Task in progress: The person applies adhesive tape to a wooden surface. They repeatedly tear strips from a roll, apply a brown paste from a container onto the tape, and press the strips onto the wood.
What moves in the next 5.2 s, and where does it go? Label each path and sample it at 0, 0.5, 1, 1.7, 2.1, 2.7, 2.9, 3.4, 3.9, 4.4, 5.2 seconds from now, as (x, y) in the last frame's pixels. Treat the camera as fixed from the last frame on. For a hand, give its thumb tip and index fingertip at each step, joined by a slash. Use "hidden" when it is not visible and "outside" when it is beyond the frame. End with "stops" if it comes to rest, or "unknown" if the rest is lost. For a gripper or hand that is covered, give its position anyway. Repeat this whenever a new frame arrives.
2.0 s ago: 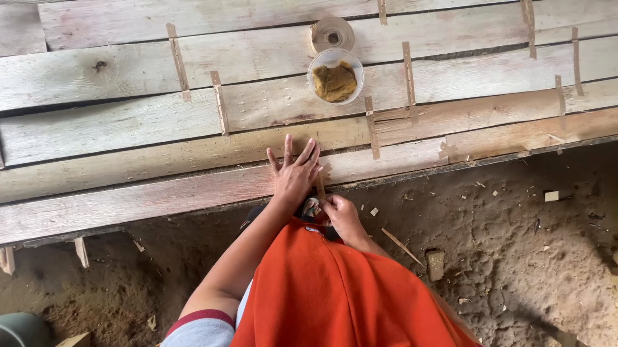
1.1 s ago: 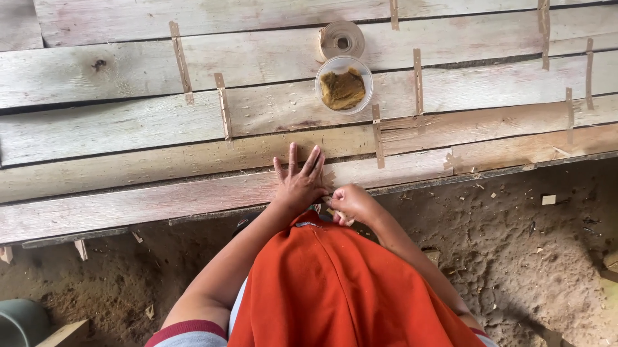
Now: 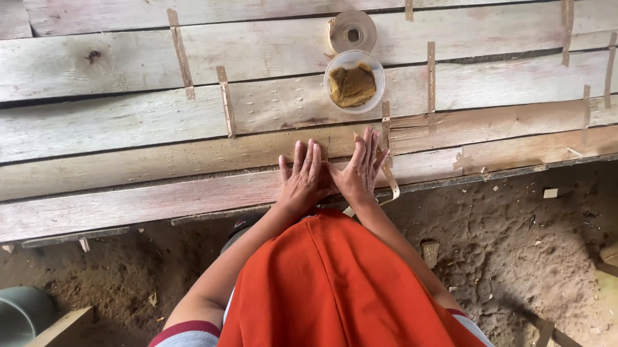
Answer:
clear plastic cup with brown sponge-like paste: (353, 83) (353, 83) (353, 83) (353, 83) (353, 83) (332, 92) (254, 106) (237, 110) stops
strip of brown paper tape: (390, 177) (389, 176) (387, 181) (383, 209) (314, 232) (264, 197) (228, 189) (209, 116) (202, 115) (143, 93) outside
left hand: (328, 195)/(317, 146) (330, 197)/(317, 146) (332, 197)/(324, 146) (329, 198)/(326, 159) (319, 218)/(321, 217) (270, 161)/(270, 147) (223, 145)/(224, 131) (166, 96)/(166, 89) (181, 99)/(184, 95) (22, 30)/(9, 10) outside
right hand: (319, 164)/(356, 138) (317, 146)/(357, 128) (319, 175)/(349, 144) (326, 184)/(330, 178) (323, 191)/(313, 167) (312, 114)/(307, 109) (264, 118)/(273, 119) (239, 145)/(247, 138) (198, 150)/(219, 116) (189, 138)/(219, 101) outside

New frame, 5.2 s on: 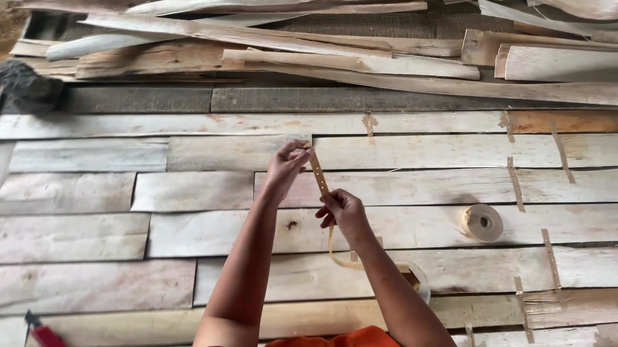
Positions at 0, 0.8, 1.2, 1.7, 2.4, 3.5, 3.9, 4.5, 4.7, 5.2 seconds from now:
strip of brown paper tape: (323, 188) (312, 171) (312, 169) (311, 176) (308, 188) (307, 204) (307, 204) (310, 195) (341, 144) (373, 136)
left hand: (312, 152)/(310, 148) (311, 128)/(311, 127) (309, 127)/(304, 116) (310, 138)/(313, 128) (313, 148)/(313, 128) (314, 165)/(317, 141) (313, 176)/(316, 140) (310, 178)/(315, 141) (314, 178)/(309, 137) (316, 178)/(306, 131)
right hand: (323, 198)/(321, 201) (311, 156)/(309, 160) (311, 157)/(308, 160) (310, 158)/(308, 165) (305, 163)/(305, 172) (308, 174)/(308, 181) (306, 175)/(305, 181) (311, 149)/(308, 154) (348, 105)/(365, 101) (307, 132)/(332, 120)

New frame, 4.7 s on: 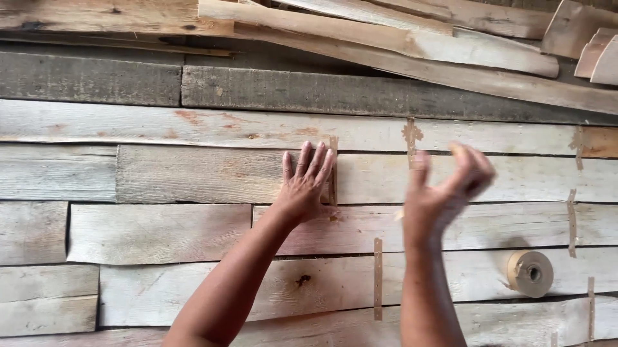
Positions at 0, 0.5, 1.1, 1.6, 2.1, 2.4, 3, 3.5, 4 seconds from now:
strip of brown paper tape: (402, 212) (426, 167) (427, 162) (425, 157) (422, 159) (415, 157) (409, 161) (420, 238) outside
left hand: (335, 214)/(331, 155) (340, 217)/(328, 149) (342, 217)/(332, 152) (342, 220)/(329, 151) (349, 206)/(340, 158) (341, 182)/(342, 159) (344, 196)/(341, 158) (394, 267)/(393, 214) outside
right hand: (421, 149)/(451, 147) (329, 149)/(365, 133) (331, 141)/(362, 124) (328, 141)/(361, 118) (333, 177)/(355, 153) (336, 194)/(353, 171) (329, 219)/(354, 185) (380, 292)/(379, 269) outside

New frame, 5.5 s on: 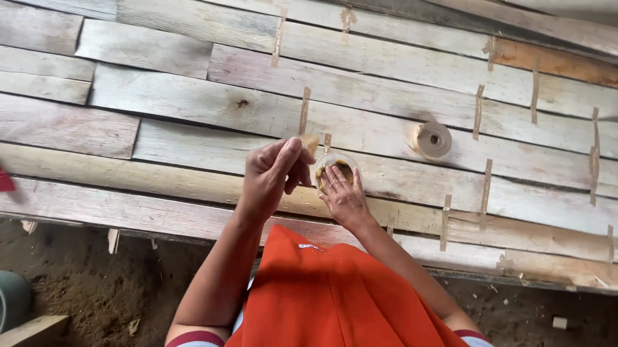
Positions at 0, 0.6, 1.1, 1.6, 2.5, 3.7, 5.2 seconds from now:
strip of brown paper tape: (309, 147) (262, 161) (298, 145) (283, 135) (186, 122) (192, 60) (194, 66)
left hand: (297, 140)/(313, 160) (262, 165)/(271, 162) (299, 137)/(298, 133) (289, 142)/(290, 143) (175, 115)/(177, 109) (199, 20)/(198, 19) (198, 36)/(206, 23)
right hand: (319, 197)/(321, 174) (262, 142)/(263, 136) (302, 168)/(315, 159) (280, 179)/(298, 158) (195, 139)/(197, 134) (186, 66)/(188, 72) (193, 70)/(193, 77)

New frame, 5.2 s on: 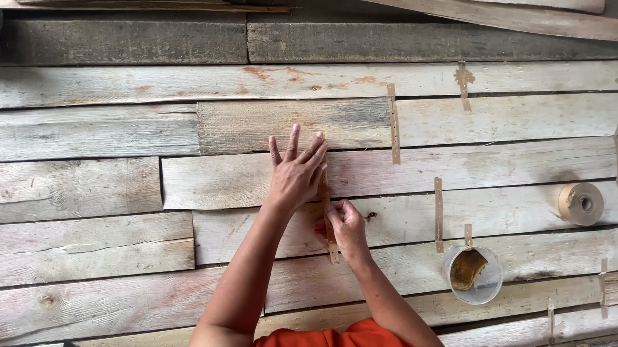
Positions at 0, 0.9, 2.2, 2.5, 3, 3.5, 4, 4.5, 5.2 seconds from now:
strip of brown paper tape: (327, 202) (327, 210) (329, 237) (330, 238) (335, 244) (352, 252) (356, 140) (359, 119) (348, 141)
left hand: (325, 165)/(327, 144) (325, 168)/(326, 145) (329, 199)/(331, 170) (328, 204)/(331, 169) (327, 212)/(330, 169) (325, 214)/(330, 170) (329, 218)/(315, 155) (330, 215)/(320, 158) (330, 217)/(316, 154)
right hand: (325, 205)/(325, 212) (324, 207)/(326, 214) (321, 210)/(322, 213) (324, 214)/(331, 210) (323, 212)/(330, 210) (322, 228)/(331, 219) (319, 161)/(343, 143) (315, 136)/(344, 134) (318, 160)/(343, 147)

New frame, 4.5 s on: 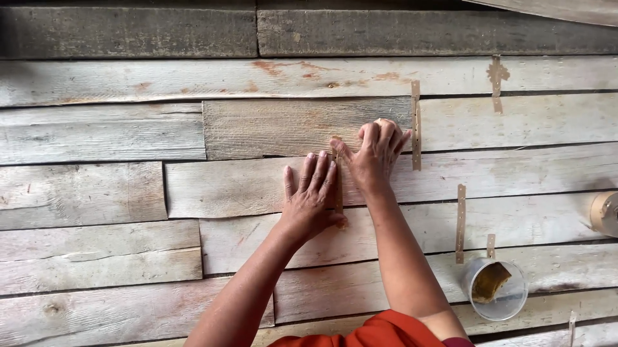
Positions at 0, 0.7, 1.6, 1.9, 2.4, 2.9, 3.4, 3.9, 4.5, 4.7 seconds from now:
strip of brown paper tape: (380, 123) (367, 147) (385, 204) (404, 161) (385, 126) (393, 148) (400, 168) (413, 235) (427, 311) hidden
left hand: (344, 226)/(334, 165) (344, 228)/(331, 161) (337, 210)/(334, 163) (340, 211)/(331, 162) (340, 210)/(334, 165) (340, 210)/(332, 161) (341, 200)/(341, 170) (344, 207)/(345, 175) (427, 299)/(440, 287) (490, 320)/(464, 280)
right hand: (330, 141)/(362, 139) (333, 166)/(361, 155) (361, 213)/(393, 201) (336, 177)/(364, 155) (329, 145)/(362, 141) (328, 156)/(366, 142) (335, 210)/(364, 196) (358, 244)/(380, 242) (437, 300)/(440, 298) (487, 314)/(496, 306)

